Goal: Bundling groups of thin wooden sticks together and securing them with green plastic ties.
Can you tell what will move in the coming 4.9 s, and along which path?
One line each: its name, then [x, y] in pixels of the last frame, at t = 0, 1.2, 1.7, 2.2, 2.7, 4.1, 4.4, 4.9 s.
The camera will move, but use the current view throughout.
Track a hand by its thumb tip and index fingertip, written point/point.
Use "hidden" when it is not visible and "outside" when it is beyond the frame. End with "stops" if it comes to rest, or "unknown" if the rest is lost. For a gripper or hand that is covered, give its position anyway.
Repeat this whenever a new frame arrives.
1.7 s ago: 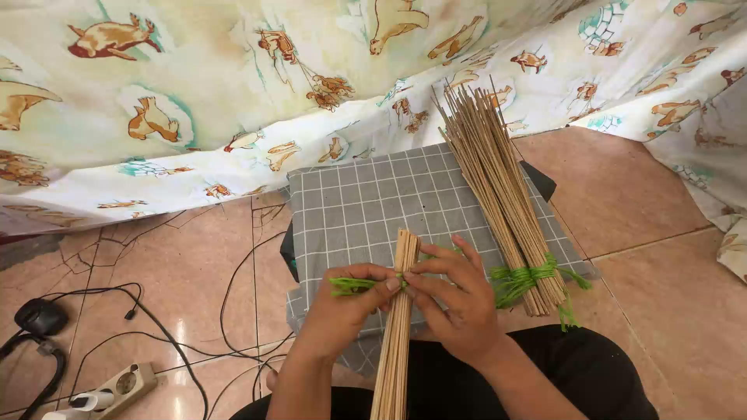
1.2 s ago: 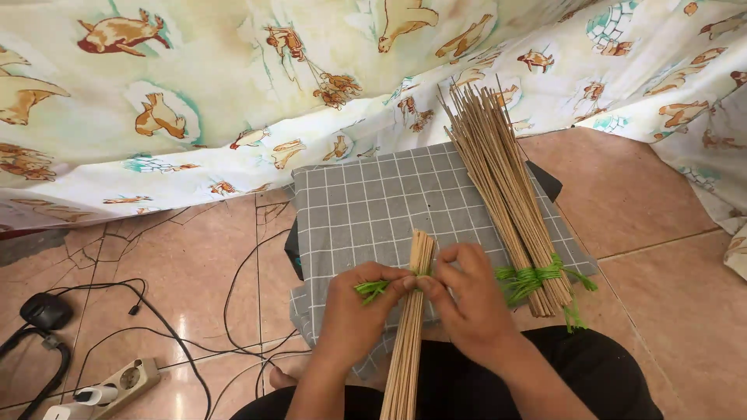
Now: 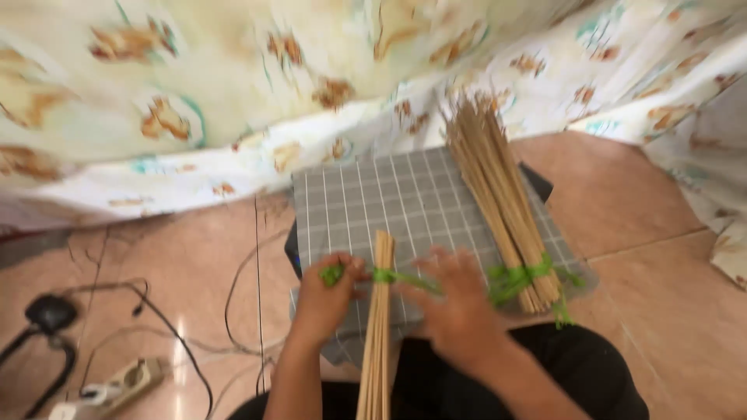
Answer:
bundle of thin wooden sticks: [376, 344] [531, 179] [516, 189] [514, 192] [514, 192] [376, 258] [260, 179] [295, 232]
green plastic tie: [383, 275] [575, 298] [558, 275] [543, 254] [543, 254] [487, 381] [414, 310] [404, 321]
left hand: [360, 266]/[362, 263] [336, 313]/[331, 294] [345, 309]/[341, 296] [390, 341]/[391, 336] [399, 364]/[392, 324] [445, 304]/[454, 276] [375, 236]/[370, 233] [360, 251]/[351, 235]
right hand: [421, 306]/[400, 283] [545, 228]/[547, 210] [527, 229]/[537, 213] [474, 339]/[480, 342] [499, 302]/[498, 286] [467, 336]/[436, 316] [419, 332]/[402, 276] [431, 303]/[415, 277]

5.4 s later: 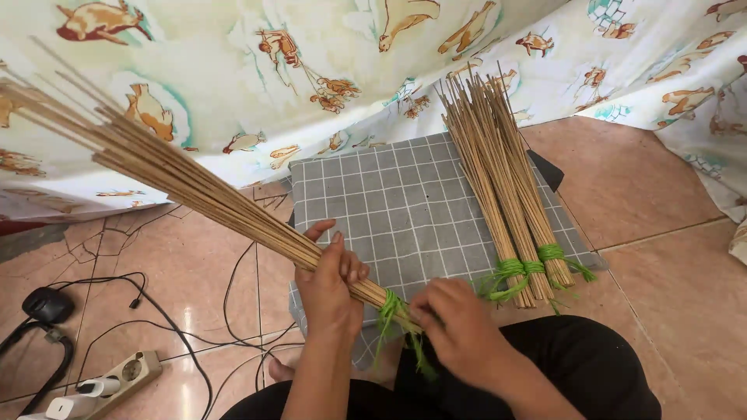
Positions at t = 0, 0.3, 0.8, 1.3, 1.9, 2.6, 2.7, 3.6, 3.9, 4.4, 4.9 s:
bundle of thin wooden sticks: [228, 210] [218, 209] [276, 208] [232, 222] [269, 203] [217, 216] [231, 211] [133, 271] [288, 204] [396, 260] [398, 213]
green plastic tie: [393, 307] [388, 302] [402, 317] [383, 298] [422, 315] [399, 305] [406, 312] [474, 212] [472, 227] stops
left hand: [339, 241]/[328, 224] [329, 234]/[319, 225] [355, 237]/[346, 223] [317, 229]/[310, 225] [349, 247]/[355, 224] [339, 246]/[336, 228] [351, 250]/[349, 227] [254, 254]/[232, 233] [369, 258]/[370, 239] [408, 269]/[407, 261] [406, 267]/[388, 229]
right hand: [417, 316]/[417, 315] [410, 329]/[405, 320] [430, 308]/[428, 305] [414, 350]/[410, 337] [454, 285]/[442, 262] [447, 281]/[424, 253] [416, 300]/[391, 280] [454, 216]/[462, 190] [381, 353]/[385, 262] [416, 350]/[426, 298] [424, 306]/[436, 260]

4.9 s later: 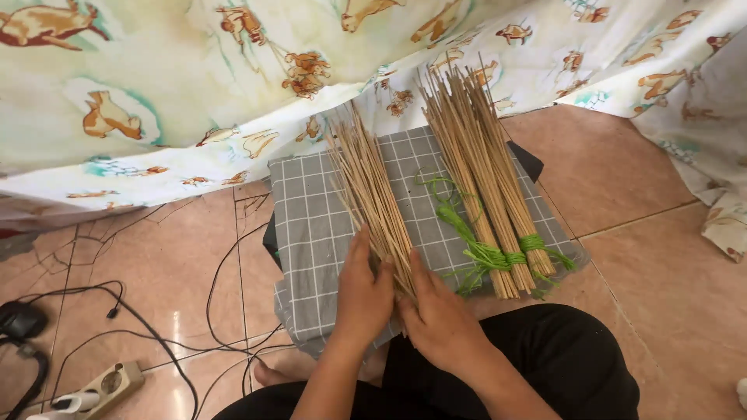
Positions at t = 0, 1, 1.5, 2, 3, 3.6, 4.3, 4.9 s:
bundle of thin wooden sticks: [376, 210] [376, 219] [378, 220] [380, 219] [375, 227] stops
bundle of thin wooden sticks: [508, 177] [508, 177] [508, 177] [508, 177] [526, 166] [543, 167] [573, 192] [329, 234]
green plastic tie: [531, 243] [531, 243] [531, 243] [542, 245] [560, 249] [573, 251] [616, 286] [439, 359]
left hand: [386, 264]/[367, 227] [388, 271]/[374, 236] [420, 344]/[401, 259] [365, 262]/[331, 235] [363, 270]/[349, 231] [377, 269]/[371, 228] [381, 254]/[353, 223] [392, 270]/[395, 254]
right hand: [405, 303]/[417, 255] [416, 271]/[408, 237] [410, 279]/[401, 250] [533, 218]/[531, 201] [553, 228]/[566, 196] [577, 234]/[585, 207] [625, 267]/[613, 236] [467, 291]/[410, 301]

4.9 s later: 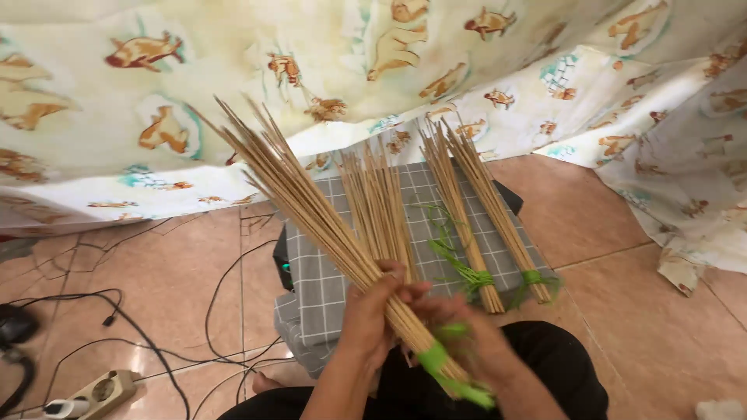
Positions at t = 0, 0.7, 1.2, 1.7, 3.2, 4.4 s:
bundle of thin wooden sticks: [338, 245] [265, 216] [276, 217] [284, 235] [173, 250] [339, 269]
green plastic tie: [434, 357] [385, 330] [378, 332] [384, 328] [439, 306] [447, 257]
left hand: [395, 277]/[397, 263] [348, 263]/[348, 248] [360, 265]/[358, 254] [342, 256]/[343, 250] [280, 256]/[261, 236] [360, 286]/[347, 275]
right hand: [460, 297]/[409, 307] [409, 332]/[396, 310] [393, 340]/[386, 333] [416, 331]/[418, 338] [417, 316]/[412, 305] [406, 313]/[418, 272]

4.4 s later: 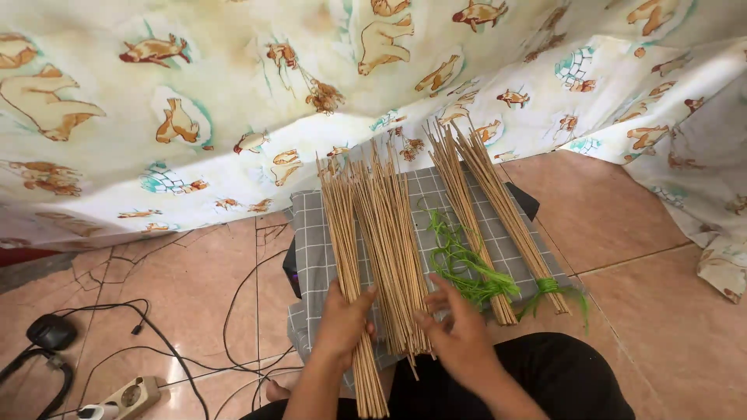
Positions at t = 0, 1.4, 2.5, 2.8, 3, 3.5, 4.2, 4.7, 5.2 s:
bundle of thin wooden sticks: [348, 274] [354, 239] [354, 239] [353, 239] [353, 237] hidden hidden hidden hidden
bundle of thin wooden sticks: [510, 217] [510, 217] [510, 217] [510, 217] [510, 217] [520, 210] [356, 259] [297, 214] [274, 222]
green plastic tie: [547, 286] [547, 286] [547, 286] [547, 286] [547, 286] [553, 296] [460, 368] [419, 325] [392, 338]
left hand: [371, 291]/[359, 281] [369, 258]/[364, 246] [381, 280]/[376, 254] [378, 276]/[360, 250] [385, 274]/[361, 250] [392, 270]/[357, 242] [423, 291]/[417, 275] [361, 273]/[358, 255] [364, 279]/[359, 256]
right hand: [418, 319]/[431, 277] [406, 302]/[412, 276] [392, 323]/[393, 281] [405, 305]/[400, 273] [412, 304]/[407, 273] [555, 258]/[561, 239] [458, 316]/[434, 321] [437, 332]/[419, 301] [415, 341]/[414, 341]

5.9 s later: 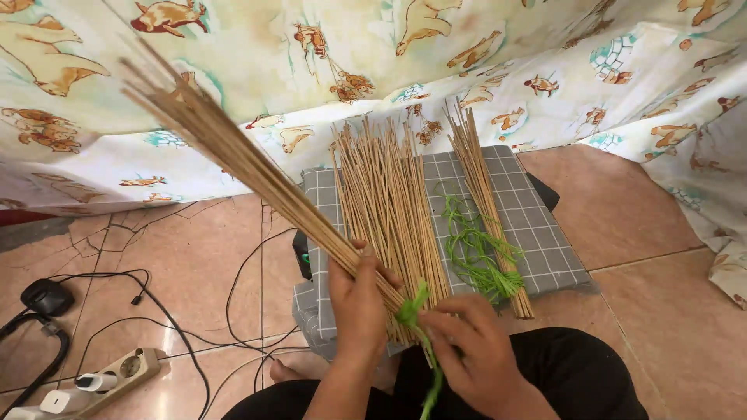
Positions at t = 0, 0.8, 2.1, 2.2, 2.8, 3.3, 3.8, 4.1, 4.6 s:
bundle of thin wooden sticks: [280, 192] [305, 201] [208, 211] [184, 223] [360, 223] [377, 256] [395, 223] stops
green plastic tie: [410, 313] [412, 339] [441, 333] [475, 294] [475, 258] stops
left hand: [367, 253]/[365, 244] [390, 267]/[389, 245] [311, 237]/[314, 235] [269, 230]/[281, 239] [401, 275]/[403, 275] [388, 278]/[390, 279] [408, 247]/[372, 213] [396, 253]/[384, 227] [411, 277]/[397, 246]
right hand: [433, 339]/[422, 322] [484, 313]/[455, 316] [424, 340]/[419, 315] [456, 300]/[455, 276] [394, 348]/[401, 288] [434, 313]/[445, 271] [430, 303]/[419, 277] [415, 305]/[428, 270] [420, 304]/[424, 271]

